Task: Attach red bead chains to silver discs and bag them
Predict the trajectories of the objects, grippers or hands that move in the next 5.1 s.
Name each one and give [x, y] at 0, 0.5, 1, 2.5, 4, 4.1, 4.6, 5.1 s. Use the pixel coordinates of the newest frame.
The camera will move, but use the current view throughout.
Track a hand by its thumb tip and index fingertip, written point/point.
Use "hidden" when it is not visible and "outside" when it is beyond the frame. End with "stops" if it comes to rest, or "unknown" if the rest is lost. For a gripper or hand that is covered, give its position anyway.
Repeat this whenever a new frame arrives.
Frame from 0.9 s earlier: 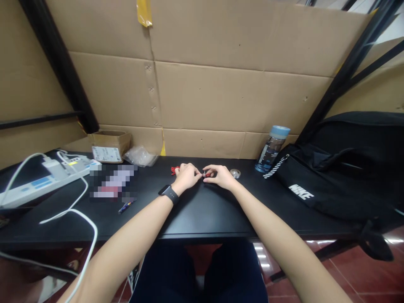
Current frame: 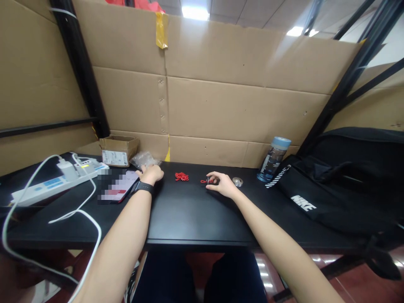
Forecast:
silver disc with red bead chain: [208, 180] [207, 181] [207, 181] [222, 172] stops
small clear plastic bag: [149, 163] [148, 154] [186, 160] [208, 186] stops
small clear plastic bag: hidden hidden [187, 160] [207, 185] [157, 147] [152, 148] [149, 160] [151, 160]
left hand: [163, 172]/[161, 168] [153, 157]/[150, 148] [182, 162]/[190, 153] [206, 188]/[207, 178] [154, 150]/[152, 148] [147, 149]/[146, 148] [152, 163]/[148, 164] [155, 167]/[150, 165]
right hand: [207, 187]/[207, 177] [206, 189]/[206, 178] [205, 188]/[206, 178] [220, 178]/[223, 170] stops

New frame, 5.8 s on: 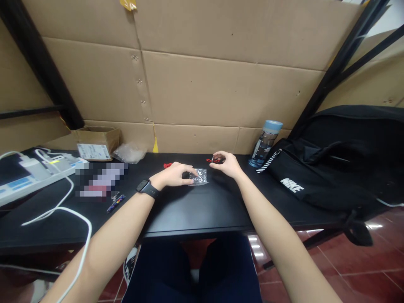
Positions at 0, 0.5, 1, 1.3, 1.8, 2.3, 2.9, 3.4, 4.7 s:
silver disc with red bead chain: [213, 159] [209, 167] [208, 176] [207, 175] [203, 173] [200, 173] [198, 169] [198, 170] [195, 172]
left hand: [194, 181]/[199, 177] [198, 183]/[198, 176] [198, 179]/[198, 171] [200, 180]/[199, 166] [200, 180]/[199, 166] [198, 181]/[199, 166] [198, 180]/[199, 165] [197, 182]/[199, 165] [191, 164]/[195, 162]
right hand: [211, 166]/[213, 158] [209, 175]/[207, 165] [208, 183]/[207, 177] [205, 182]/[205, 177] [199, 181]/[203, 176] [203, 178]/[201, 175] [196, 175]/[199, 168] [196, 173]/[197, 167] [209, 176]/[200, 168]

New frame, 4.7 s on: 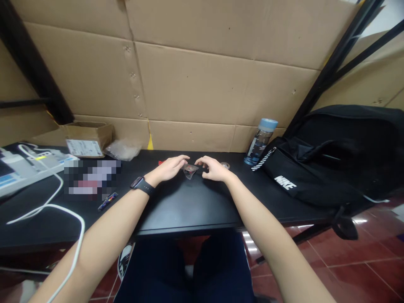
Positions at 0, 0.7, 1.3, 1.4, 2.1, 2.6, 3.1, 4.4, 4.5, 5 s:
silver disc with red bead chain: [191, 169] [191, 166] [197, 167] [196, 167] [191, 169] [194, 176] [195, 177] [193, 174] stops
small clear plastic bag: [191, 171] [191, 166] [197, 162] [196, 161] [193, 163] [195, 171] [195, 172] [193, 175] [193, 176] [194, 170]
left hand: [186, 161]/[190, 159] [183, 169]/[185, 167] [188, 166]/[189, 167] [188, 164]/[188, 165] [184, 158]/[185, 160] [192, 180]/[193, 161] [193, 175]/[193, 164] [187, 174]/[188, 170] [188, 176]/[188, 171] [188, 177]/[187, 175]
right hand: [204, 174]/[196, 166] [196, 166]/[195, 167] [200, 161]/[202, 160] [200, 161]/[203, 159] [201, 164]/[202, 163] [201, 165]/[202, 163] [201, 169]/[201, 161] [200, 176]/[196, 167] [200, 176]/[198, 170] [201, 175]/[201, 175]

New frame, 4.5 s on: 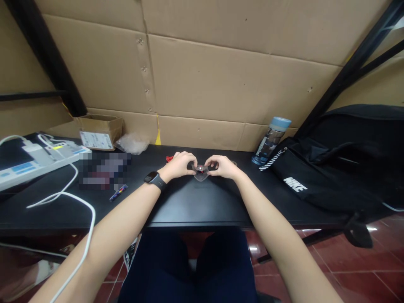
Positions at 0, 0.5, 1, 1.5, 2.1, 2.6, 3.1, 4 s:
silver disc with red bead chain: [201, 171] [201, 170] [202, 168] [201, 169] [205, 165] [202, 162] [201, 163] [157, 151]
small clear plastic bag: [201, 173] [201, 166] [202, 168] [201, 169] [205, 165] [201, 162] [200, 164] [157, 151]
left hand: [195, 173]/[195, 168] [195, 173]/[194, 172] [197, 166]/[195, 164] [203, 172]/[202, 169] [199, 166]/[201, 168] [196, 160]/[198, 163] [200, 165]/[200, 151] [155, 149]/[149, 147]
right hand: [208, 174]/[205, 167] [208, 172]/[209, 172] [209, 171]/[209, 169] [204, 170]/[204, 170] [203, 171]/[200, 165] [202, 168]/[201, 159] [203, 167]/[203, 152] [209, 162]/[209, 151]

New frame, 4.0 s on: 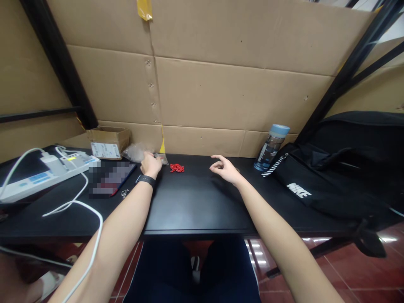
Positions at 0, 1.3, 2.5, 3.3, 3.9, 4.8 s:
silver disc with red bead chain: [162, 159] [171, 155] stops
small clear plastic bag: [162, 159] [171, 155] stops
red bead chain: hidden hidden hidden [180, 166] [184, 169] [186, 173]
left hand: [160, 157]/[154, 156] [163, 166]/[169, 159] [178, 165]/[179, 163] [183, 169]/[184, 166] [182, 167]/[182, 170] [135, 170]/[117, 162]
right hand: [211, 169]/[211, 158] [210, 172]/[209, 166] [233, 175]/[232, 166] stops

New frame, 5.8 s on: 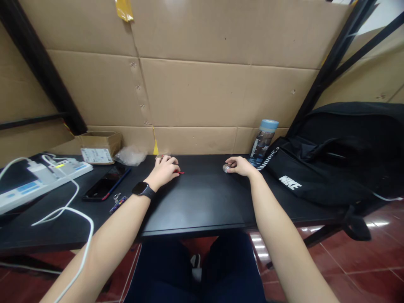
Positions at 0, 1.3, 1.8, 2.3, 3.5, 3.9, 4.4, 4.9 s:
silver disc: [226, 167] [195, 170] stops
red bead chain: [181, 173] [193, 170] [195, 173] [193, 172] stops
left hand: [179, 174]/[180, 173] [193, 170]/[193, 170] stops
right hand: [227, 172]/[225, 164] [196, 177]/[194, 163] [195, 177]/[193, 162] [195, 177]/[193, 161] [194, 177]/[192, 164] stops

